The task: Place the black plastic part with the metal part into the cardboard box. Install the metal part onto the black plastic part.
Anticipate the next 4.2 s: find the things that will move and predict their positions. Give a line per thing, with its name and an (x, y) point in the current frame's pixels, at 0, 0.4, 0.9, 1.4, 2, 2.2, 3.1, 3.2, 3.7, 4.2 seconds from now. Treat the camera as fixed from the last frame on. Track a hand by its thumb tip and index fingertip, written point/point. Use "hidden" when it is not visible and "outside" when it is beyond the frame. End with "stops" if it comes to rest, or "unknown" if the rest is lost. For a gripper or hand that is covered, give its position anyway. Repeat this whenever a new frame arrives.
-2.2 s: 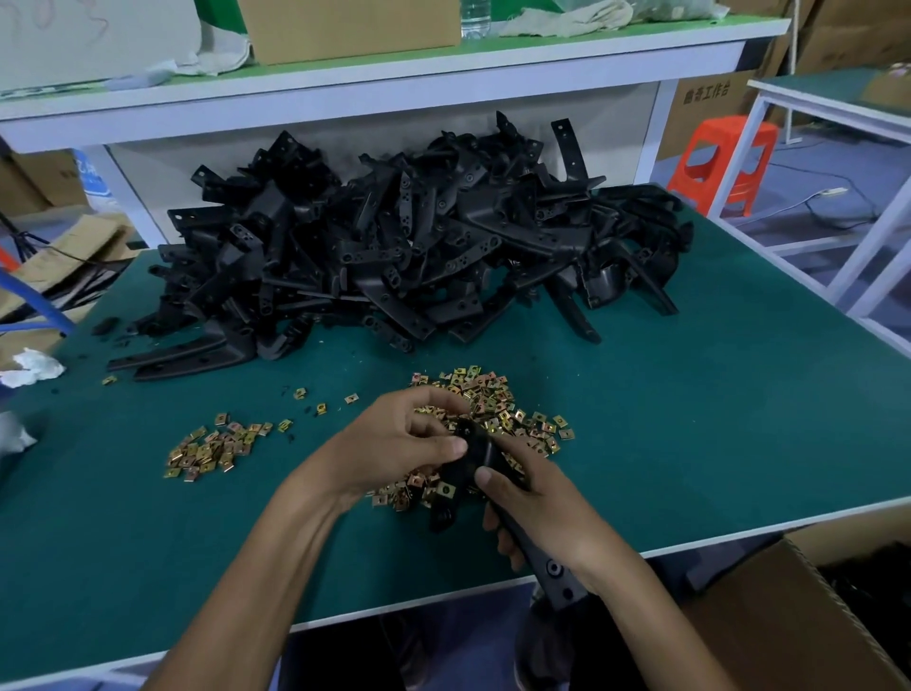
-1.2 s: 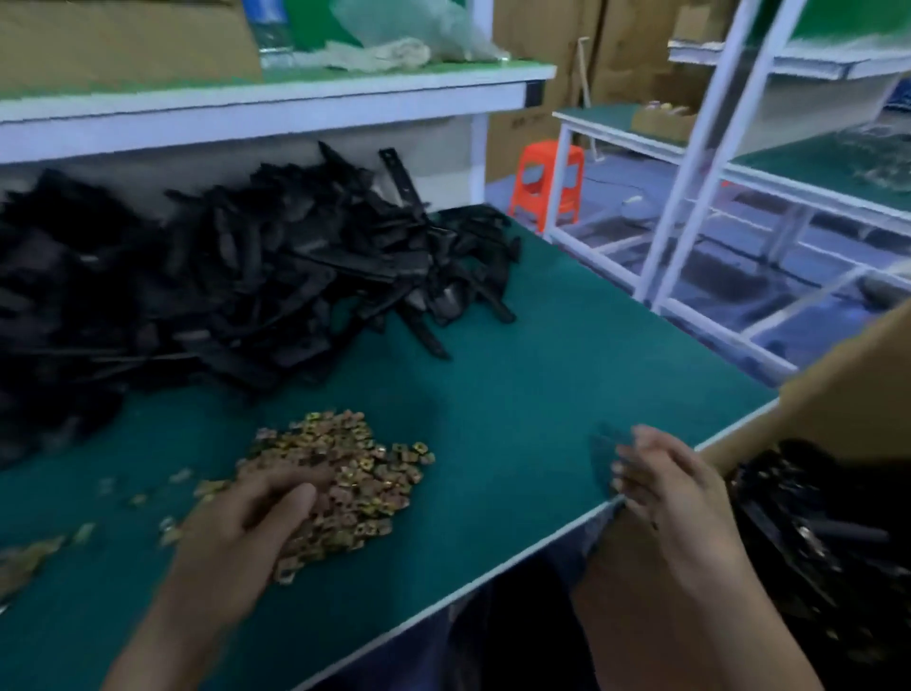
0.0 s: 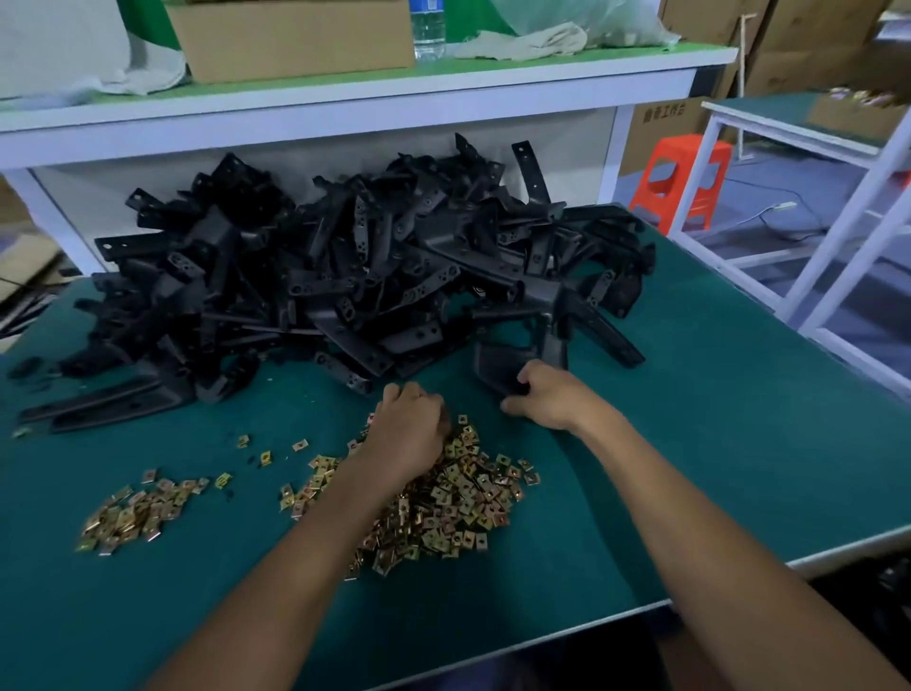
black plastic bracket: (507, 370) (535, 439) (458, 489) (427, 530) (416, 541) (413, 544) (422, 524) stops
brass metal clip: hidden hidden (396, 442) (387, 501) (388, 524) (385, 533) (394, 518) (393, 522) (399, 516) (406, 511)
left hand: (441, 417)/(436, 417) (448, 427)/(437, 428) (393, 442)/(401, 430) (384, 503)/(393, 483) (386, 528)/(394, 518) (383, 538)/(393, 527) (407, 545)/(395, 505) (405, 547)/(391, 515) (397, 515)/(403, 519) (409, 446)/(404, 443)
right hand: (502, 403)/(522, 378) (518, 438)/(527, 447) (451, 504)/(458, 508) (427, 550)/(455, 544) (416, 558)/(441, 536) (415, 551)/(436, 536) (426, 542)/(442, 553) (426, 542)/(442, 547) (430, 545)/(444, 554) (428, 538)/(447, 540)

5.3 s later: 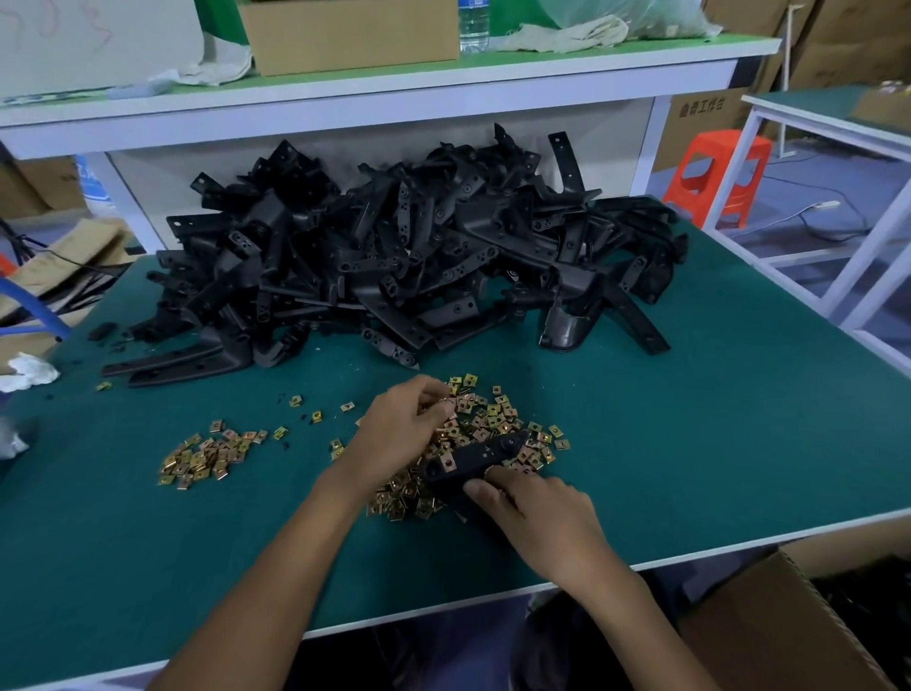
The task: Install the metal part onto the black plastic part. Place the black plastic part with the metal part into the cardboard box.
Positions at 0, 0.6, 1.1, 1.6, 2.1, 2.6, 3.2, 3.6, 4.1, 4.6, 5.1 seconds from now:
black plastic bracket: (467, 469) (466, 473) (465, 473) (464, 473) (460, 480) (457, 482) (466, 470) (528, 502) hidden hidden hidden
black plastic bracket: (568, 319) (568, 319) (568, 319) (568, 319) (568, 319) (568, 319) (568, 319) (568, 319) (568, 319) (568, 319) (541, 372)
black plastic bracket: (631, 316) (631, 316) (631, 316) (631, 316) (631, 316) (631, 316) (631, 316) (631, 316) (631, 316) (631, 316) (631, 354)
brass metal clip: (450, 403) (420, 405) (421, 407) (418, 401) (455, 418) (474, 443) (470, 457) (512, 444) hidden hidden hidden
left hand: (452, 400)/(453, 393) (417, 406)/(425, 404) (409, 408)/(423, 409) (413, 412)/(418, 399) (444, 421)/(464, 410) (469, 445)/(484, 441) (480, 480)/(486, 447) (524, 473)/(532, 445) (571, 507)/(581, 452) (460, 472)/(476, 444) (463, 449)/(461, 416)
right hand: (471, 484)/(484, 493) (467, 486)/(483, 488) (468, 487)/(485, 485) (469, 487)/(483, 485) (464, 492)/(484, 498) (457, 491)/(476, 485) (469, 491)/(477, 489) (536, 530)/(548, 506) outside (573, 344)/(580, 311) (528, 384)/(557, 372)

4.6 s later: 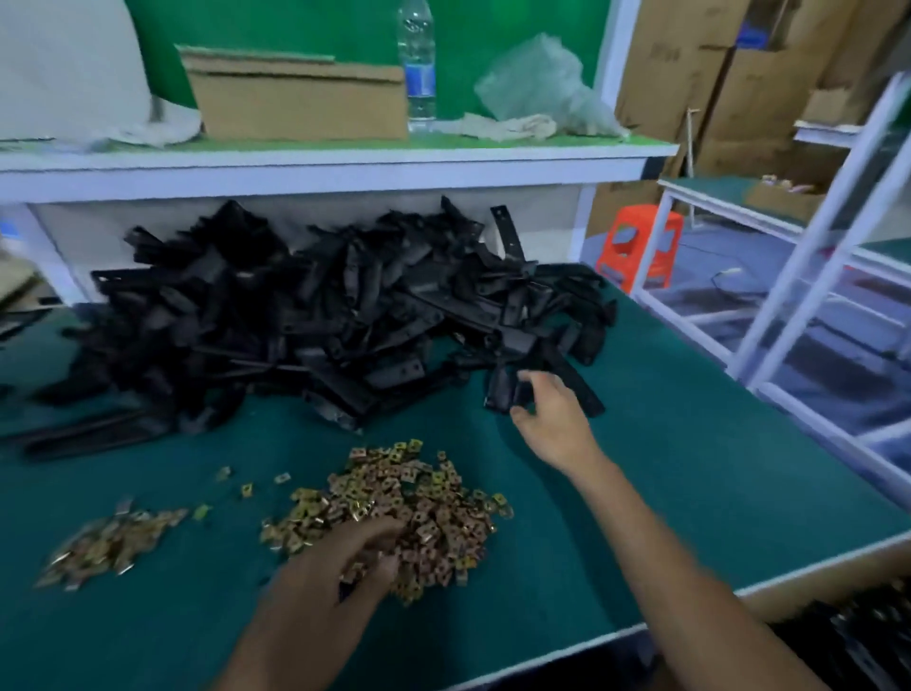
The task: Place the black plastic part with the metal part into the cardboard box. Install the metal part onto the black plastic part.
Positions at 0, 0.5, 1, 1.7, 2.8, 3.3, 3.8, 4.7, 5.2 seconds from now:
black plastic bracket: (504, 382) (484, 435) (550, 493) (448, 514) (447, 545) (444, 547) (448, 536) (445, 540) (440, 539)
black plastic bracket: (572, 382) (568, 416) (578, 473) stops
black plastic bracket: hidden (520, 380) (517, 397) (539, 409) stops
brass metal clip: hidden hidden hidden (387, 498) (377, 515) (379, 524) (389, 525) (387, 532) (377, 543)
left hand: (397, 555)/(415, 521) (403, 523)/(403, 486) (405, 522)/(410, 512) (379, 498)/(393, 486) (377, 524)/(388, 497) (380, 527)/(384, 500) (344, 475)/(353, 470) (384, 490)/(393, 481) (381, 487)/(392, 481)
right hand: (515, 407)/(520, 373) (472, 448)/(499, 435) (492, 415)/(489, 398) (436, 536)/(431, 519) (436, 540)/(429, 515) (434, 541)/(423, 515) (438, 532)/(429, 517) (438, 534)/(429, 515) (431, 539)/(422, 522)

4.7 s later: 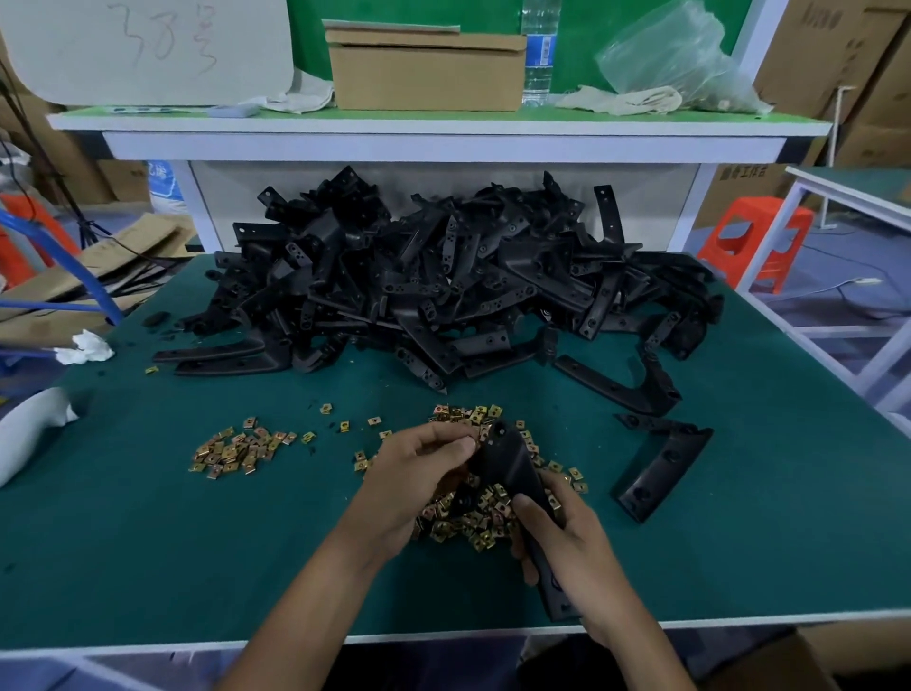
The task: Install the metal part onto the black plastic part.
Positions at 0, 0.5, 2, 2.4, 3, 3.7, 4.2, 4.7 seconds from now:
black plastic bracket: (524, 499) (518, 497) (510, 511) (514, 508) (512, 512) (513, 505) (667, 642) outside
brass metal clip: (471, 480) (462, 489) (448, 510) (452, 503) (451, 511) (454, 499) hidden hidden
brass metal clip: (480, 435) (472, 432) (453, 465) (439, 444) (452, 463) (469, 454) hidden hidden
left hand: (472, 443)/(482, 435) (468, 440)/(479, 436) (447, 469)/(458, 475) (442, 452)/(448, 453) (449, 468)/(453, 476) (467, 461)/(474, 467) (651, 553)/(671, 550) (816, 649)/(813, 559)
right hand: (518, 492)/(513, 473) (511, 495)/(506, 478) (500, 505)/(493, 481) (502, 503)/(495, 476) (500, 505)/(493, 483) (500, 502)/(497, 482) outside outside

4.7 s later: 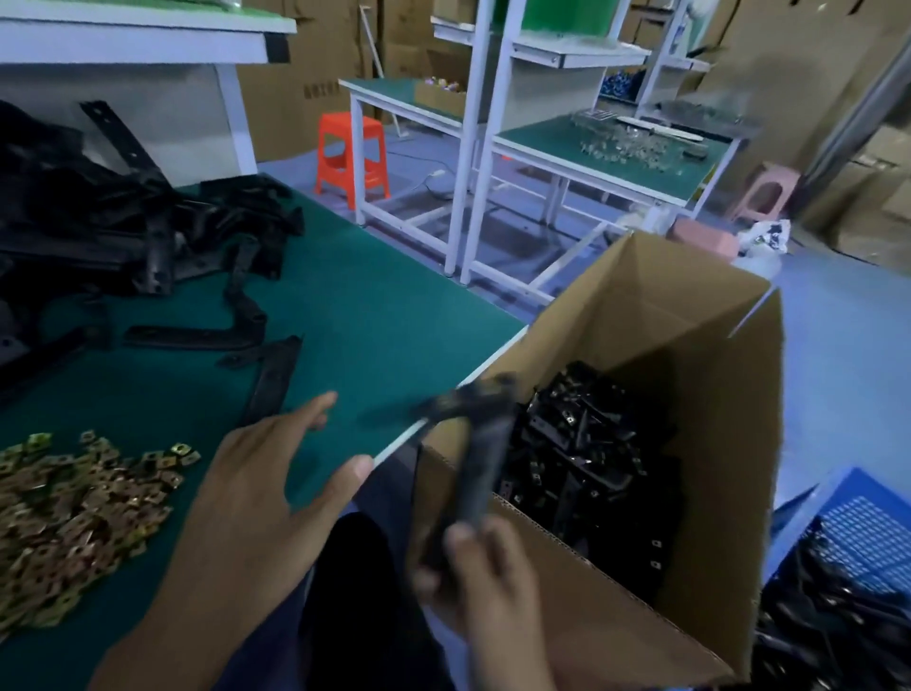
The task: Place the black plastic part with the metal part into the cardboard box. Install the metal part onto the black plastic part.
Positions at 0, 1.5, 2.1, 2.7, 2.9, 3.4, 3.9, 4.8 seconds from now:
black plastic bracket: (270, 379) (211, 462) (48, 574) (31, 594) (37, 587) (104, 542) (100, 535) (76, 560)
brass metal clip: hidden (117, 451) outside outside outside (39, 480) (43, 472) outside
left hand: (358, 467)/(340, 403) (119, 447)/(114, 440) outside outside outside outside (140, 466)/(132, 478) outside
right hand: (436, 528)/(447, 527) (201, 474)/(188, 479) (53, 571)/(19, 560) (58, 582)/(19, 578) (68, 568)/(28, 575) (101, 544)/(68, 545) (111, 535)/(71, 542) (83, 558)/(51, 553)

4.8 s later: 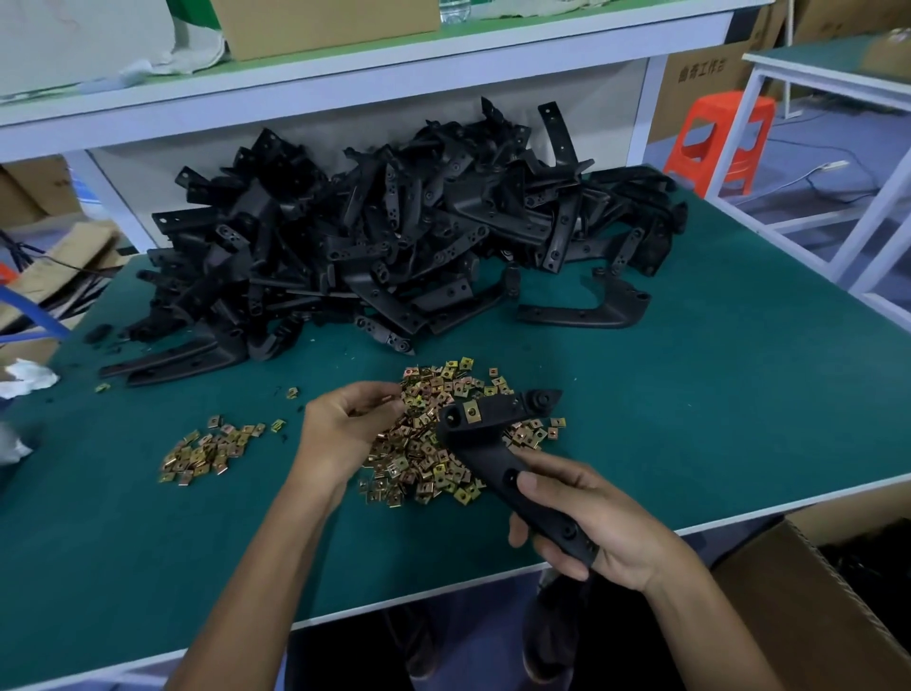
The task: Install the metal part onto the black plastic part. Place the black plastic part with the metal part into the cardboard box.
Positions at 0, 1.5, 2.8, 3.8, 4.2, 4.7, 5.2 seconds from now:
black plastic bracket: (505, 473) (490, 493) hidden hidden hidden hidden hidden
black plastic bracket: (595, 313) (595, 313) (595, 313) (672, 448) (605, 476) (553, 509) (554, 517)
brass metal clip: (401, 396) (465, 431) hidden hidden hidden hidden hidden
brass metal clip: hidden hidden hidden hidden (493, 396) (456, 438) (478, 459)
left hand: (405, 404)/(402, 390) (477, 446)/(473, 413) (517, 480)/(540, 453) (573, 412)/(565, 413) (491, 400)/(500, 403) (450, 432)/(458, 432) (477, 458)/(493, 479)
right hand: (519, 478)/(490, 459) (490, 484)/(467, 472) (653, 354)/(650, 347) (690, 372)/(667, 377) (665, 383)/(598, 400) (516, 443)/(513, 426) (515, 459)/(503, 437)

